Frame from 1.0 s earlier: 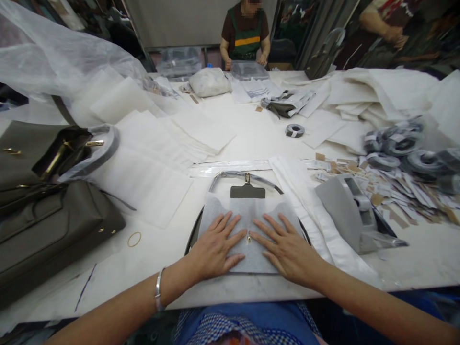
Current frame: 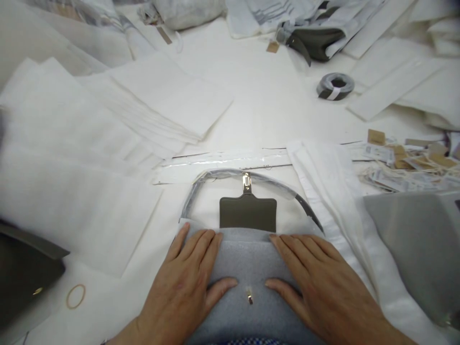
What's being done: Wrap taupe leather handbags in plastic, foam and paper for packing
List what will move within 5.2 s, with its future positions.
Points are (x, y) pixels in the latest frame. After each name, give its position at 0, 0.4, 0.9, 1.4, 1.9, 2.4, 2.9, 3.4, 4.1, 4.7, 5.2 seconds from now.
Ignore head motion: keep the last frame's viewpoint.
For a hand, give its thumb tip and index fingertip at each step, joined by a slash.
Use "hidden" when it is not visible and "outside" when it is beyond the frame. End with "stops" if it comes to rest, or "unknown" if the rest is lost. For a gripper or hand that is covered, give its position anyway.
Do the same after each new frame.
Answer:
taupe leather handbag: (248, 251) (248, 256) (249, 260) (247, 260) (247, 259) (246, 257) (248, 262) (248, 262) (240, 280) (247, 272) (242, 262)
translucent wrapping paper sheet: (249, 286) (251, 293) (252, 299) (252, 306) (253, 303) (249, 291) (248, 264) (248, 246) (255, 242) (245, 237) (216, 228)
left hand: (238, 277)/(225, 237) (238, 290)/(222, 254) (230, 274)/(220, 258) (224, 282)/(218, 265) (227, 260)/(219, 261) (225, 272)/(246, 258) outside/(254, 290) outside/(255, 301) outside/(253, 305) outside outside
right hand: (269, 275)/(270, 240) (270, 281)/(276, 256) (274, 260)/(279, 261) (283, 272)/(280, 269) (271, 251)/(281, 262) (268, 247)/(276, 255) (271, 256)/(270, 238) (282, 321)/(270, 269) (269, 323)/(239, 308) (264, 318)/(239, 314) (249, 313)/(245, 304)

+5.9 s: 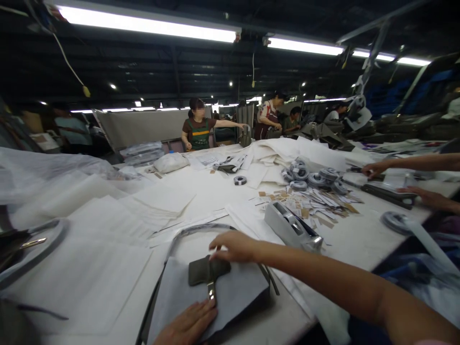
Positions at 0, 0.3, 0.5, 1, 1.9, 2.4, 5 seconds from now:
translucent wrapping paper sheet: (205, 295) (205, 295) (205, 295) (205, 295) (205, 295) (205, 295) (187, 278)
white rectangular foam pad: hidden hidden hidden (234, 177) (209, 274) (212, 287) (198, 277)

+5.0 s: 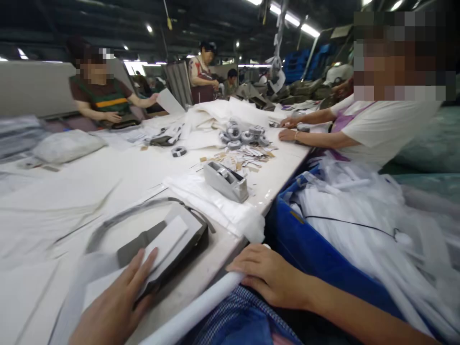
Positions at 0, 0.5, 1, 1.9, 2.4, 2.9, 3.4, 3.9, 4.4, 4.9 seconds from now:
taupe leather handbag: (149, 255) (147, 254) (143, 257) (142, 257) (142, 258) (136, 263) (128, 269) (111, 269) (107, 268) (115, 263)
translucent wrapping paper sheet: (97, 270) (92, 275) (82, 282) (81, 290) (80, 299) (66, 311) (58, 316) (48, 303) (43, 306) (48, 307)
white rectangular foam pad: (140, 261) (141, 258) (138, 260) (140, 262) (139, 267) (126, 276) (111, 285) (89, 286) (85, 286) (96, 279)
strap in white wrapping: (198, 309) (147, 308) (158, 285) (162, 273) (177, 264) (170, 268) (156, 274) (142, 267) (138, 267) (144, 266)
long white paper strip: hidden hidden hidden hidden hidden hidden hidden (202, 203) (186, 230) (172, 264)
left hand: (140, 292)/(147, 257) (141, 291)/(146, 253) (150, 297)/(144, 254) (155, 282)/(160, 254) (154, 281)/(162, 252) (143, 289)/(155, 258) (144, 289)/(139, 265) (123, 289)/(106, 267) (119, 287)/(102, 266) (122, 284)/(115, 259)
right hand: (239, 281)/(223, 271) (177, 279)/(162, 281) (176, 273)/(166, 273) (177, 258)/(160, 257) (207, 246)/(204, 229) unknown

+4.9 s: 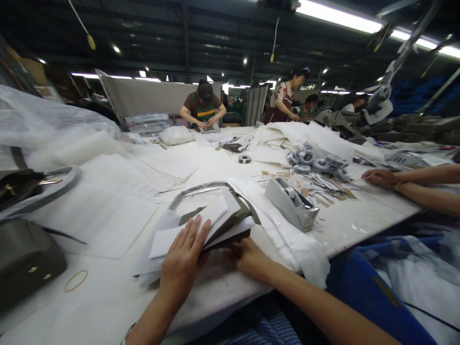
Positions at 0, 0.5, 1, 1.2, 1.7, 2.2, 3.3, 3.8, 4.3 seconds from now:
taupe leather handbag: (201, 224) (203, 230) (204, 233) stops
translucent wrapping paper sheet: (157, 230) (157, 245) (159, 249) stops
white rectangular foam pad: (194, 228) (203, 235) (207, 238) (207, 240) (204, 242) (204, 239) (203, 239) (203, 242) (204, 243)
strap in white wrapping: (221, 239) (229, 251) (235, 258) (236, 258) (234, 263) (234, 259) hidden hidden hidden
long white paper strip: (234, 251) (235, 268) (233, 206) (231, 208) (232, 212) (229, 201) (241, 261) stops
left hand: (203, 242)/(209, 222) (209, 250)/(223, 235) (217, 254)/(228, 239) (218, 254)/(229, 239) (209, 257)/(225, 243) (208, 255)/(225, 241) (215, 267)/(237, 244) (228, 264)/(236, 244) (228, 264)/(237, 245)
right hand: (224, 253)/(218, 246) (246, 258)/(239, 258) (219, 202)/(222, 199) (221, 205)/(224, 201) (220, 204)/(223, 204) (225, 194)/(224, 194) (250, 264)/(233, 255) (219, 222)/(216, 218) (225, 219)/(227, 225)

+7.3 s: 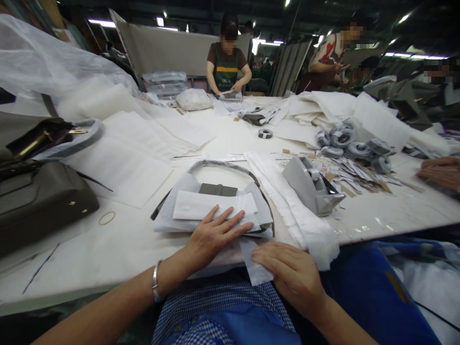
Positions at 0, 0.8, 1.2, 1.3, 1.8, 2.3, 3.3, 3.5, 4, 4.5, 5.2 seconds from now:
long white paper strip: (254, 261) (259, 270) (250, 220) (249, 219) (247, 217) (251, 216) (245, 214) (246, 215) (246, 213) (246, 213) (245, 219)
piece of clear tape: hidden hidden hidden hidden hidden hidden hidden (347, 187) (343, 211) (357, 218) (239, 203)
left hand: (233, 234)/(250, 224) (233, 237)/(252, 231) (236, 236)/(242, 232) (236, 235)/(243, 232) (234, 228)/(246, 220) stops
right hand: (274, 259)/(254, 260) (282, 272)/(259, 271) (256, 206)/(247, 206) (249, 203)/(244, 206) (242, 206)/(248, 204) (247, 195)/(248, 193) unknown

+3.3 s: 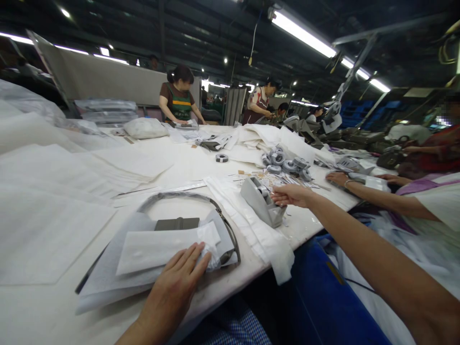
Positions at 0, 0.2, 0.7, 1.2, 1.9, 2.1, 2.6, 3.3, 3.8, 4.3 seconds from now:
piece of clear tape: hidden (285, 200) (288, 219) (296, 224) (201, 235) (201, 238) (204, 239) hidden hidden hidden
left hand: (187, 275)/(211, 255) (187, 274)/(211, 255) (191, 274)/(211, 255) (190, 273)/(211, 254) (204, 270)/(209, 256) (203, 270)/(209, 257) (203, 271)/(210, 256) (199, 272)/(211, 256) (192, 273)/(211, 255) (195, 273)/(208, 255)

